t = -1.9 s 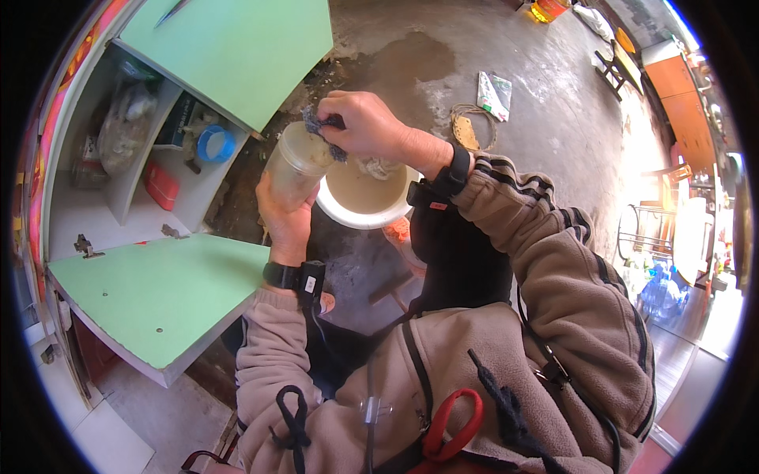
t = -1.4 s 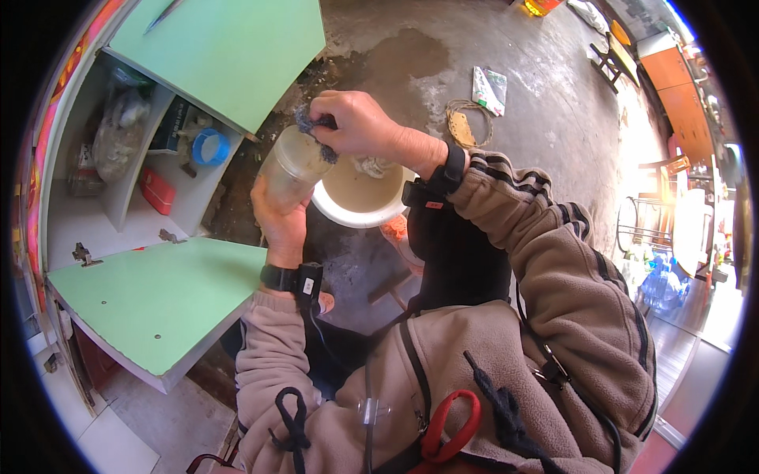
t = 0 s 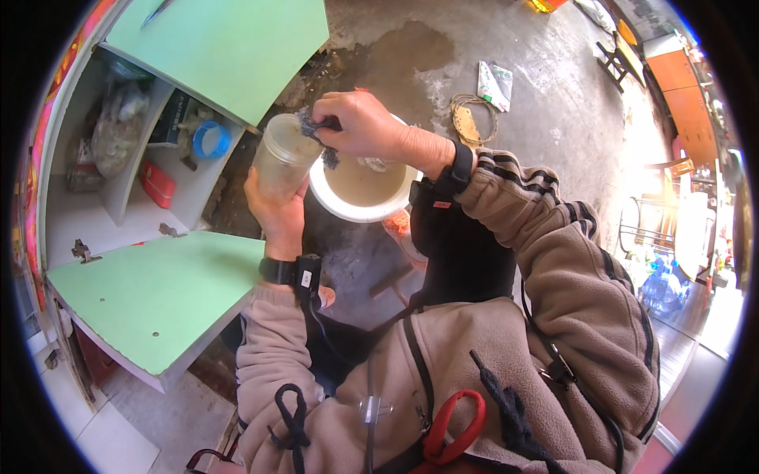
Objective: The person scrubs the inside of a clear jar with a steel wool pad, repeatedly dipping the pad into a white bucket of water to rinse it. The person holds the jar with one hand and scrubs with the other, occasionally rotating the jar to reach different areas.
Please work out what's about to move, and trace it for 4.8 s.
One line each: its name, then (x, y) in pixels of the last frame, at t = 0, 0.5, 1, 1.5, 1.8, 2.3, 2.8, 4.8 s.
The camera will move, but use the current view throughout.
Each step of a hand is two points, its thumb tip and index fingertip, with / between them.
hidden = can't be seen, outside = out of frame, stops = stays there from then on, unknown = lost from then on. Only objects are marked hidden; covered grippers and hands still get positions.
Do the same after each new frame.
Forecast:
steel wool pad: (317, 128) (317, 133) (311, 146) (314, 128) (308, 153) (316, 141) (323, 135) (316, 127)
left hand: (249, 168)/(271, 147) (250, 168)/(273, 147) (250, 170)/(272, 150) (255, 168)/(276, 150) (255, 168)/(275, 149) (256, 167)/(272, 150) (256, 170)/(272, 154) (264, 167)/(286, 152)

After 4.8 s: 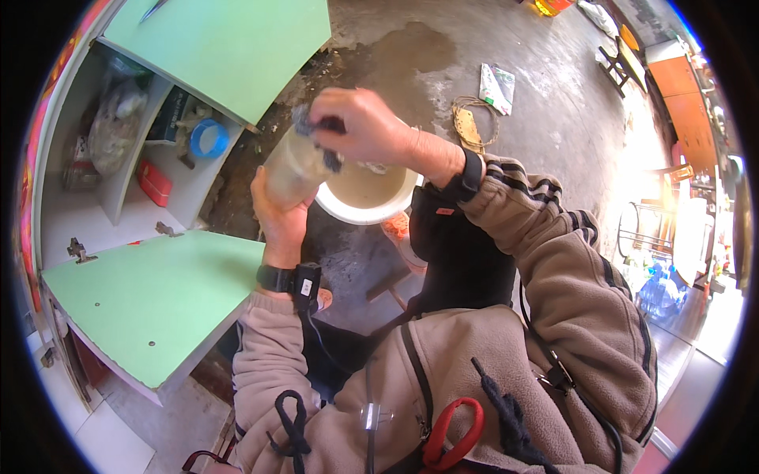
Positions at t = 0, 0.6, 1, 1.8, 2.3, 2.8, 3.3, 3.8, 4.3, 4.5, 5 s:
clear plastic jar: (296, 165) (282, 161) (287, 156) (322, 179) (320, 173) (288, 159) (290, 178) (295, 148) (314, 162) (335, 168) (325, 161)
steel wool pad: (318, 128) (309, 154) (302, 148) (310, 155) (310, 124) (304, 89) (299, 130) (314, 93) (313, 112) (311, 112) (306, 112)
left hand: (263, 168)/(286, 153) (247, 170)/(274, 151) (263, 163)/(258, 148) (304, 176)/(284, 143) (267, 164)/(295, 143) (252, 168)/(283, 147) (277, 166)/(298, 147) (259, 162)/(301, 138) (306, 175)/(303, 154) (350, 201)/(332, 161) (301, 179)/(292, 138)
right hand: (315, 139)/(316, 129) (313, 161)/(314, 150) (314, 151)/(308, 138) (315, 154)/(311, 144) (317, 129)/(316, 127) (306, 83)/(303, 90) (302, 185)/(268, 142) (305, 133)/(282, 111) (294, 138)/(283, 126) (287, 107)/(290, 125) (305, 90)/(283, 96)

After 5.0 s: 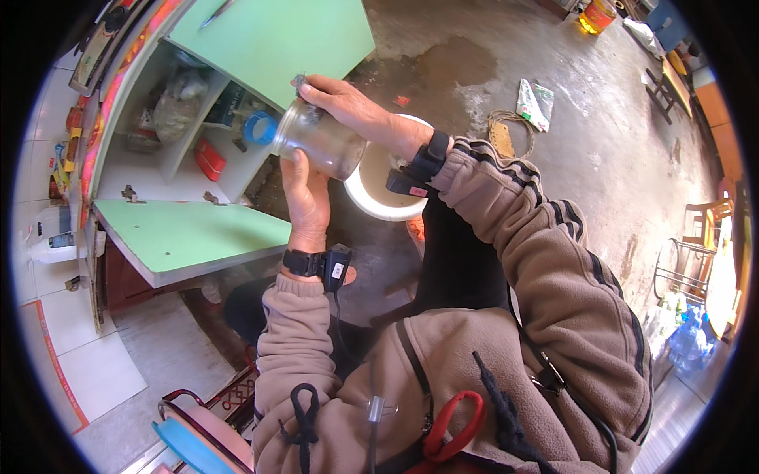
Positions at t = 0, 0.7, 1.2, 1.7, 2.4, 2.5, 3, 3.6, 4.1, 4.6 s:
clear plastic jar: (319, 141) (291, 136) (271, 128) (277, 131) (268, 132) (272, 132) (296, 135) (284, 137) (265, 134) (279, 132)
steel wool pad: (307, 104) (289, 95) (265, 140) (267, 144) (268, 127) (273, 129) (275, 114) (272, 134) (269, 146) (275, 131)
left hand: (292, 149)/(300, 124) (268, 132)/(283, 114) (245, 127)/(273, 107) (252, 128)/(275, 110) (230, 136)/(266, 107) (237, 134)/(273, 108) (264, 126)/(290, 112) (260, 127)/(287, 113) (233, 135)/(267, 110) (255, 126)/(274, 112)
right hand: (302, 88)/(296, 93) (297, 106)/(287, 77) (281, 136)/(251, 119) (281, 142)/(254, 120) (278, 128)/(255, 102) (283, 128)/(259, 104) (284, 121)/(263, 95) (285, 133)/(261, 113) (278, 149)/(256, 122) (287, 134)/(266, 107)

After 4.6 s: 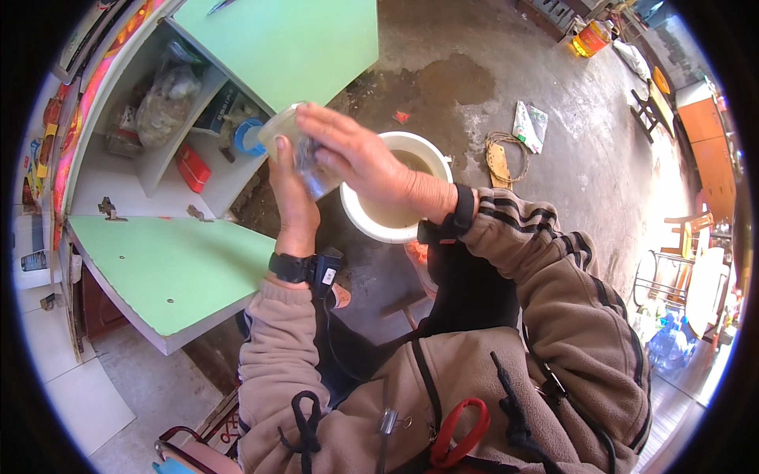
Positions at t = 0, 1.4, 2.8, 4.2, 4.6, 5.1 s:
clear plastic jar: (302, 150) (324, 161) (341, 147) (323, 158) (326, 163) (318, 160)
steel wool pad: (308, 152) (323, 121) (345, 108) (336, 116) (329, 121) (327, 138)
left hand: (276, 141)/(294, 125) (317, 141)/(308, 127) (304, 141)/(336, 128) (285, 146)/(318, 130) (292, 143)/(322, 132) (286, 143)/(312, 132)
right hand: (321, 156)/(300, 121) (324, 124)/(319, 110) (338, 114)/(338, 96) (330, 124)/(330, 109) (325, 131)/(327, 118) (325, 145)/(325, 132)

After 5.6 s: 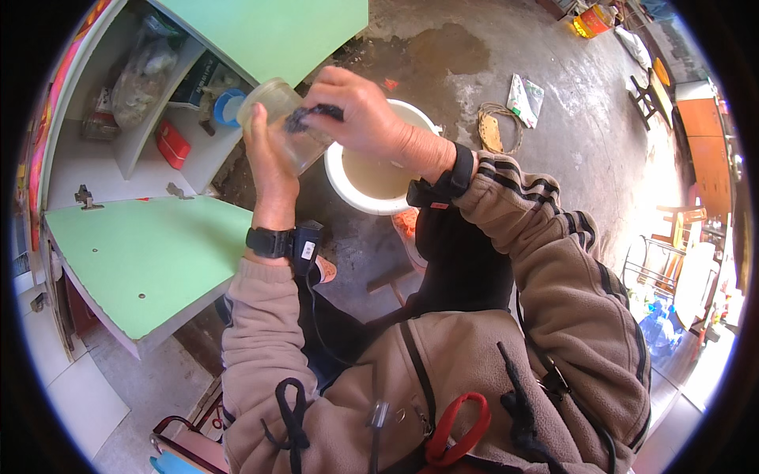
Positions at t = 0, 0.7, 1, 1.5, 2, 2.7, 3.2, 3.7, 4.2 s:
clear plastic jar: (286, 126) (298, 125) (308, 130) (310, 133) (298, 126) (295, 120) (307, 121) (307, 128) (302, 123)
steel wool pad: (308, 116) (320, 100) (318, 90) (307, 101) (329, 78) (327, 75) (318, 86) (314, 87) (311, 89)
left hand: (251, 107)/(269, 97) (260, 108)/(287, 99) (284, 109)/(297, 101) (277, 109)/(305, 102) (254, 110)/(291, 94) (242, 113)/(284, 88) (265, 108)/(305, 99) (293, 107)/(298, 97) (275, 106)/(293, 99)
right hand: (309, 128)/(310, 116) (315, 117)/(315, 106) (312, 101)/(317, 88) (310, 94)/(311, 83) (320, 84)/(326, 76) (318, 82)/(323, 75) (313, 95)/(317, 82) (313, 89)/(314, 80) (308, 96)/(311, 84)

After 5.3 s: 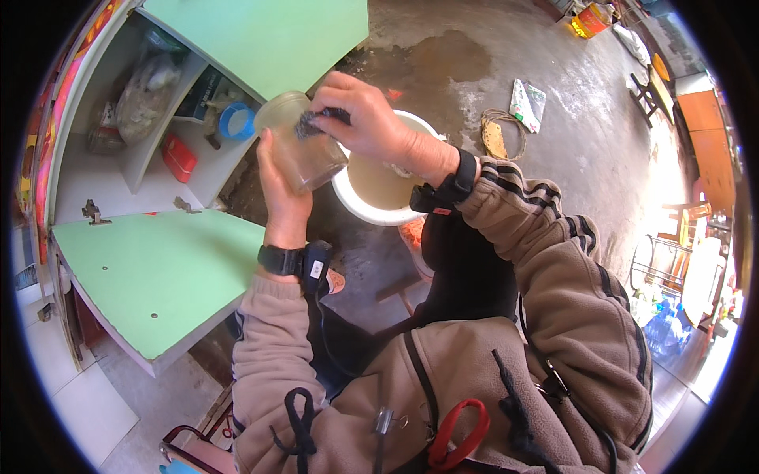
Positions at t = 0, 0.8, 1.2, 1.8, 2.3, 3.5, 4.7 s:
clear plastic jar: (301, 141) (305, 141) (312, 149) (322, 158) (299, 139) (318, 138) (293, 132)
steel wool pad: (317, 121) (313, 118) (307, 125) (305, 127) (337, 101) (323, 104) (321, 142)
left hand: (256, 133)/(290, 116) (274, 128)/(296, 116) (295, 130)/(300, 121) (314, 133)/(306, 125) (256, 134)/(284, 117) (289, 131)/(306, 118) (267, 129)/(289, 118)
right hand: (314, 133)/(314, 121) (310, 121)/(309, 112) (313, 117)/(315, 109) (313, 124)/(313, 118) (331, 106)/(331, 97) (321, 111)/(320, 100) (320, 141)/(321, 132)

